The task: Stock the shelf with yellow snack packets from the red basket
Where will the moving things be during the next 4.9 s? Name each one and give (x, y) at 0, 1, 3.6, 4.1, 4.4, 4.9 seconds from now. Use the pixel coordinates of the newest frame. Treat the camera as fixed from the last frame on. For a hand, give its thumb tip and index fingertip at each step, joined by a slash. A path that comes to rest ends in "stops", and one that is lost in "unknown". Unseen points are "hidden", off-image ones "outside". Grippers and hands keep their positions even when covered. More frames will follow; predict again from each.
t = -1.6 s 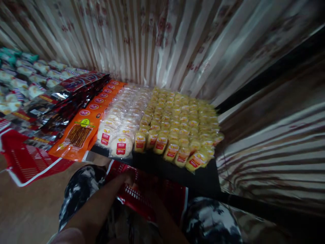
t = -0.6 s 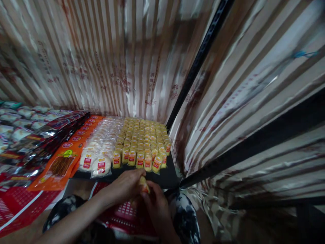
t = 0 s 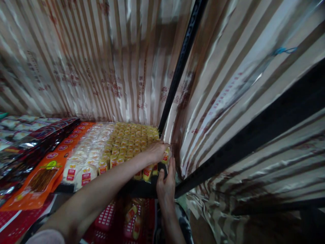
left hand: (165, 152)/(169, 149) (163, 155)/(165, 154) unknown
right hand: (164, 170)/(171, 158) (157, 168)/(158, 160) (120, 199)/(124, 194) unknown

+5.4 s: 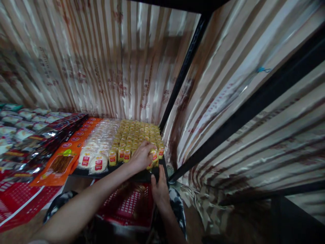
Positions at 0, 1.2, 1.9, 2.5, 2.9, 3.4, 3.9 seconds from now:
yellow snack packet: (154, 157) (164, 152) (161, 154) stops
left hand: (150, 155)/(157, 150) (163, 152)/(165, 154) (152, 176)/(160, 177) (124, 203)/(130, 209) (138, 197)/(143, 203) (137, 201)/(141, 207) (143, 203)/(148, 208)
right hand: (154, 175)/(161, 165) (157, 169)/(162, 159) (159, 166)/(163, 159) (160, 158)/(163, 153) (165, 156)/(166, 153) (164, 155)/(164, 151) (162, 154)/(163, 150)

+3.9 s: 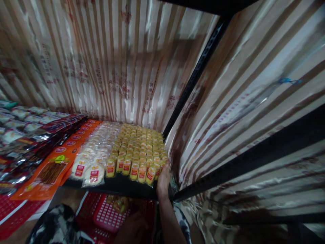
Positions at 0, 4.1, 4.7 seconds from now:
left hand: (142, 227)/(148, 234) (114, 199)/(115, 200) (102, 216)/(106, 210)
right hand: (166, 167)/(166, 161) (121, 208)/(119, 206) (125, 221)/(119, 205)

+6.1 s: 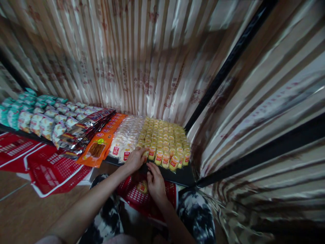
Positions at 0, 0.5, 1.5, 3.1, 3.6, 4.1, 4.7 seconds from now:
yellow snack packet: hidden hidden hidden hidden (141, 189) (144, 185) (149, 177)
left hand: (144, 157)/(148, 151) (142, 157)/(146, 149) (143, 165)/(147, 156) unknown
right hand: (150, 173)/(146, 164) (149, 169)/(146, 158) (150, 166)/(150, 154) unknown

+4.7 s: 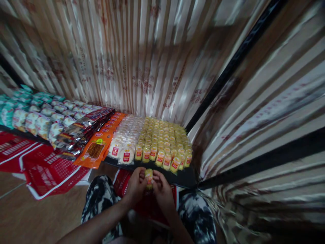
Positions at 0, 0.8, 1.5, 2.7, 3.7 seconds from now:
yellow snack packet: (149, 179) (153, 158) stops
left hand: (147, 178)/(146, 172) (151, 159)/(152, 152) (150, 166)/(154, 164) (146, 170)/(153, 161) (146, 170)/(153, 161)
right hand: (153, 180)/(153, 172) (160, 172)/(157, 161) (156, 173)/(153, 163) (165, 174)/(165, 163) (164, 171)/(163, 160)

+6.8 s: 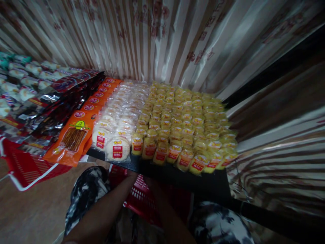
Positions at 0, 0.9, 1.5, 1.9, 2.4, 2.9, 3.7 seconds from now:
yellow snack packet: hidden hidden (145, 203) (152, 223) (163, 240) (183, 237) (207, 225)

